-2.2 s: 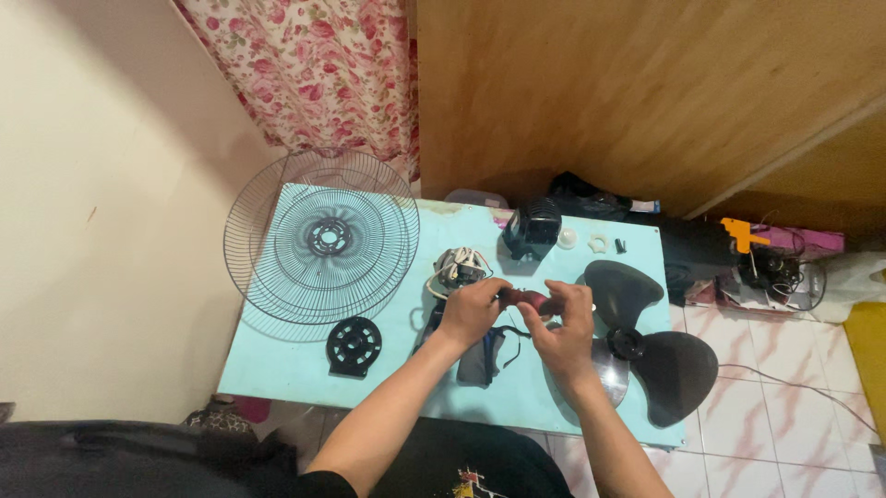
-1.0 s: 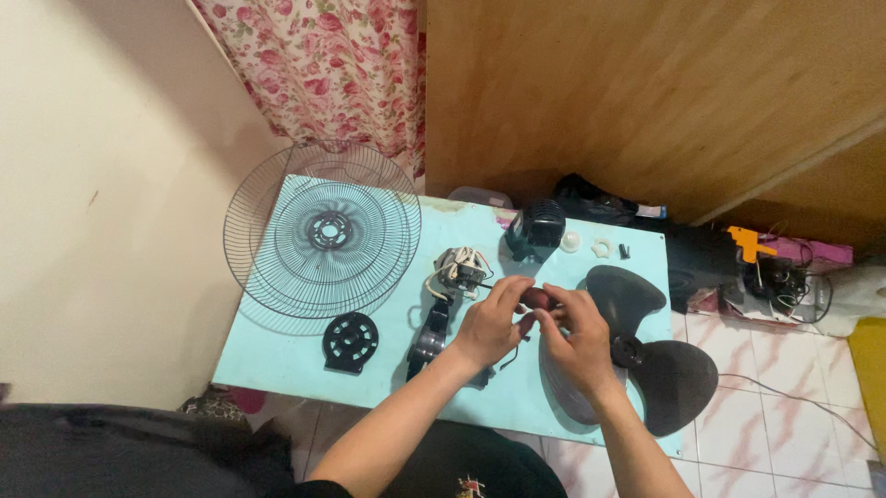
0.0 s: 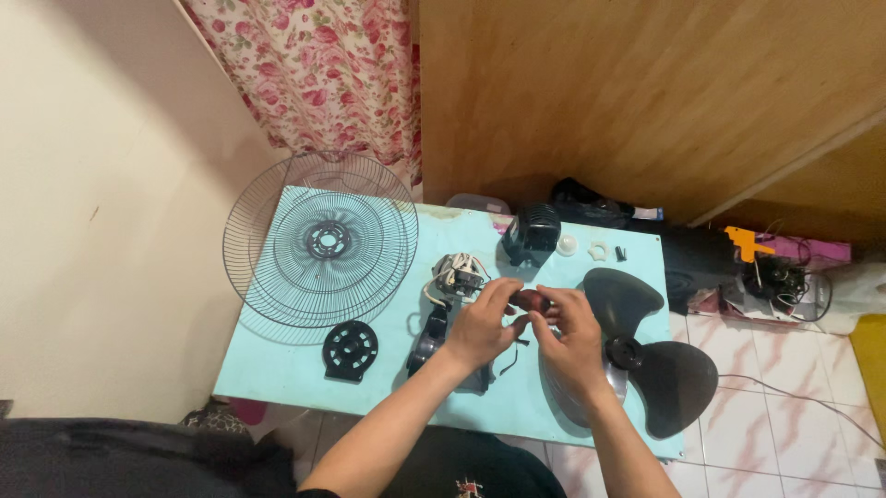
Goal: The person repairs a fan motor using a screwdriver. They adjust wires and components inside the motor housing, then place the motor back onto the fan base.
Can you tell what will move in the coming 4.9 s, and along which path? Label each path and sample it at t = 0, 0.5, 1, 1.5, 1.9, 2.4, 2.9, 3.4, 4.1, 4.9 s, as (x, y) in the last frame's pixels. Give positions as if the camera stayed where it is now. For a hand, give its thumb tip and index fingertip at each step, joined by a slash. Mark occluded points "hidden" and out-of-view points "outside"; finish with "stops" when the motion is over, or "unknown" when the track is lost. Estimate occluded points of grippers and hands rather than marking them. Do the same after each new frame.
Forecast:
red-handled screwdriver: (515, 296) (517, 301) (517, 299) (518, 302) (520, 310) (535, 330) (538, 333) (531, 338) (526, 333) (526, 333)
left hand: (521, 322)/(518, 289) (515, 309)/(521, 284) (521, 321)/(521, 289) (513, 319)/(522, 288) (520, 326)/(527, 298) (449, 289)/(441, 280) (456, 280)/(448, 275) (442, 279)/(439, 273) (446, 282)/(438, 274) (448, 285)/(437, 273)
right hand: (534, 317)/(536, 290) (526, 324)/(540, 291) (530, 318)/(539, 291) (527, 322)/(543, 292) (532, 325)/(542, 301) (540, 364)/(548, 354) (522, 376)/(526, 362) (494, 379)/(508, 362) (452, 290)/(452, 285) (451, 288)/(452, 284)

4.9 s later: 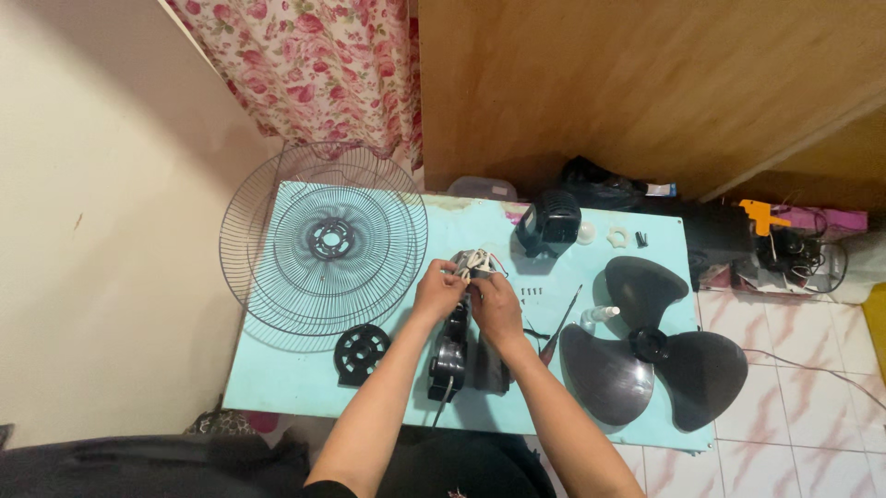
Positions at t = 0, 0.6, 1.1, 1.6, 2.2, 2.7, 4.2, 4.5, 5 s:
left hand: (467, 281)/(454, 269) (467, 278)/(455, 265) (467, 278)/(466, 273) (466, 282)/(467, 276) (463, 274)/(453, 265) (465, 277)/(453, 268) (463, 276)/(453, 262) (455, 267)/(450, 260) (446, 270)/(441, 261)
right hand: (473, 287)/(474, 282) (476, 290)/(478, 280) (476, 287)/(477, 282) (476, 285)/(477, 280) (473, 286)/(474, 280) (473, 287)/(474, 279) (526, 312)/(524, 308) (524, 295)/(527, 289) (473, 278)/(498, 275)

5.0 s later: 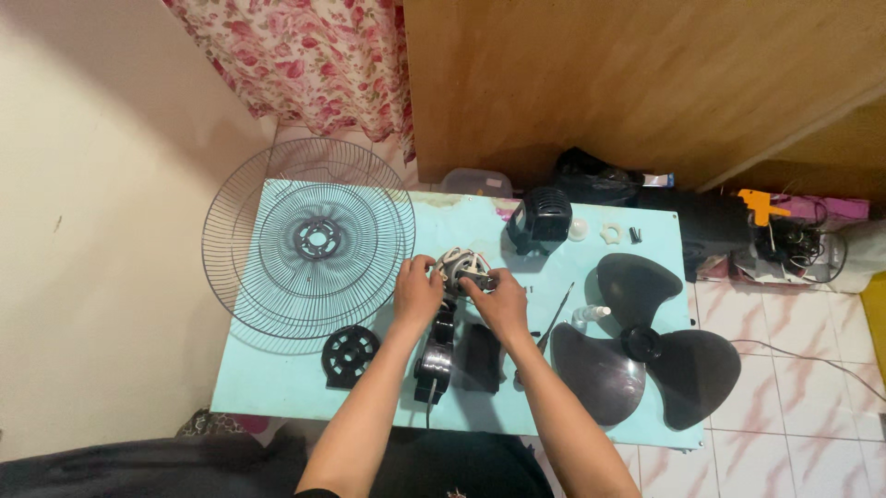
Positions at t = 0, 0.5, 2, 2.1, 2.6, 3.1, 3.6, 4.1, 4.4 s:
red-handled screwdriver: (550, 328) (550, 328) (550, 328) (550, 328) (548, 338) (507, 392) stops
left hand: (435, 273)/(430, 263) (458, 288)/(452, 265) (459, 300)/(454, 272) (462, 304)/(454, 275) (474, 313)/(492, 278) (477, 309)/(494, 287) stops
right hand: (463, 281)/(489, 277) (469, 280)/(490, 279) (505, 287)/(510, 288) (520, 313)/(529, 317) (522, 364)/(549, 351) (509, 426)/(507, 401) (504, 421)/(502, 397) stops

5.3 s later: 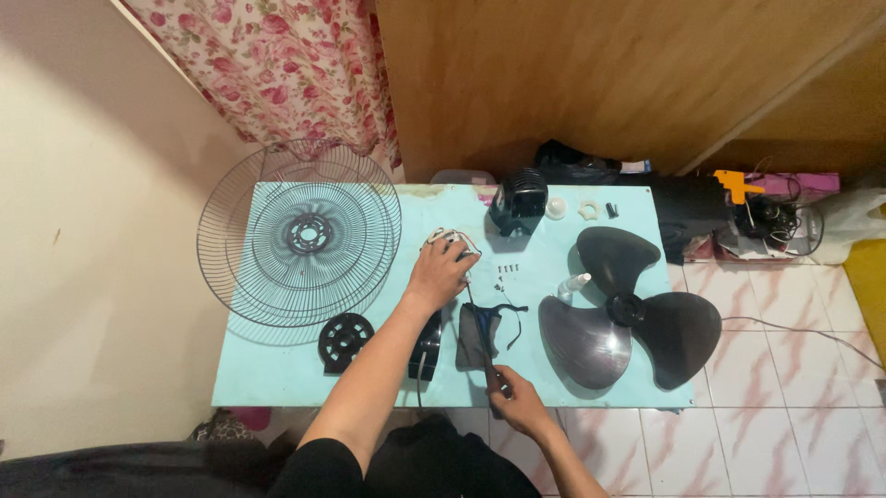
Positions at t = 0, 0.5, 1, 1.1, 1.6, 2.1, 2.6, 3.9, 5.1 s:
red-handled screwdriver: (485, 349) (483, 352) (484, 354) (482, 355) stops
fan motor with white wires: (450, 253) (450, 266) (452, 270) (451, 270) (455, 271) (456, 274) (455, 274) (467, 279) (467, 279)
left hand: (462, 282)/(476, 257) (463, 282)/(477, 259) (463, 283)/(477, 259) (463, 283)/(476, 260) (463, 281)/(476, 260) (463, 280)/(475, 261) (462, 279)/(476, 260) (474, 339)/(467, 339) (486, 342)/(471, 335)
right hand: (490, 389)/(486, 373) (491, 393)/(485, 377) (492, 394)/(485, 374) (494, 399)/(483, 380) (485, 398)/(474, 386) (476, 387)/(475, 385) (487, 379)/(484, 374) (472, 390)/(475, 386) (470, 390)/(479, 386)

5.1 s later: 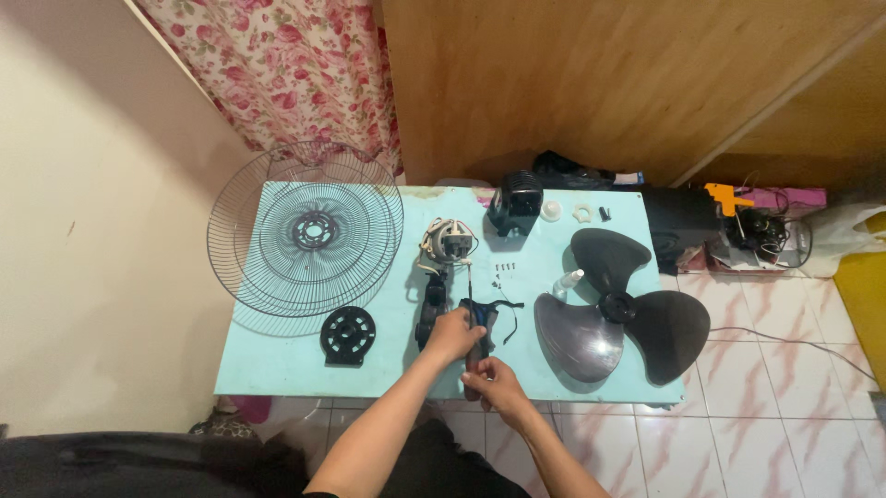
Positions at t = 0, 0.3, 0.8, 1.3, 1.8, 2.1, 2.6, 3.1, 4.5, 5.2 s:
red-handled screwdriver: (472, 340) (473, 339) (504, 335) (515, 308) (506, 301) (506, 301) (506, 301) (506, 301) (470, 308) (444, 326)
fan motor with white wires: (448, 242) (448, 242) (448, 242) (448, 242) (452, 214) (444, 205) (395, 157) (368, 151) (341, 176) (343, 201)
black fan base neck: (431, 313) (431, 313) (442, 305) (437, 298) (429, 291) (426, 291) (422, 298) (422, 296) (423, 315) (423, 315)
left hand: (481, 332)/(467, 325) (481, 330)/(469, 331) (473, 302)/(454, 278) (457, 299)/(437, 284) (454, 295)/(435, 282) (452, 295)/(433, 280) (443, 290)/(421, 279) (439, 279)/(409, 260) (428, 246)/(440, 227) (431, 256)/(438, 228)
right hand: (465, 374)/(474, 372) (469, 367)/(467, 372) (493, 362)/(495, 361) (505, 327)/(524, 327) (491, 275)/(504, 266) (494, 268)/(507, 263) (462, 243)/(479, 238) (424, 237)/(440, 220) (480, 346)/(490, 333) (452, 354)/(459, 347)

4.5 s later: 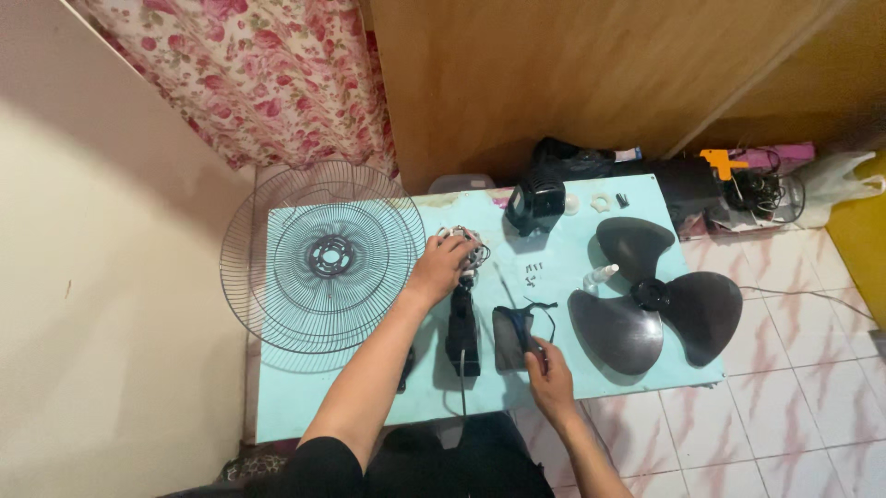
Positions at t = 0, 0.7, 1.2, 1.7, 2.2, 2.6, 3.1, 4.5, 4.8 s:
red-handled screwdriver: (522, 325) (503, 351) (498, 351) (493, 353) (490, 353) (490, 352) (486, 352) (492, 342) (494, 343)
right hand: (529, 358)/(536, 343) (505, 372)/(509, 363) (513, 373)/(502, 373) (495, 382)/(500, 378) (498, 375)/(495, 376) (499, 377)/(497, 374) (495, 377)/(491, 375) (495, 368)/(508, 367) (495, 375)/(508, 373)

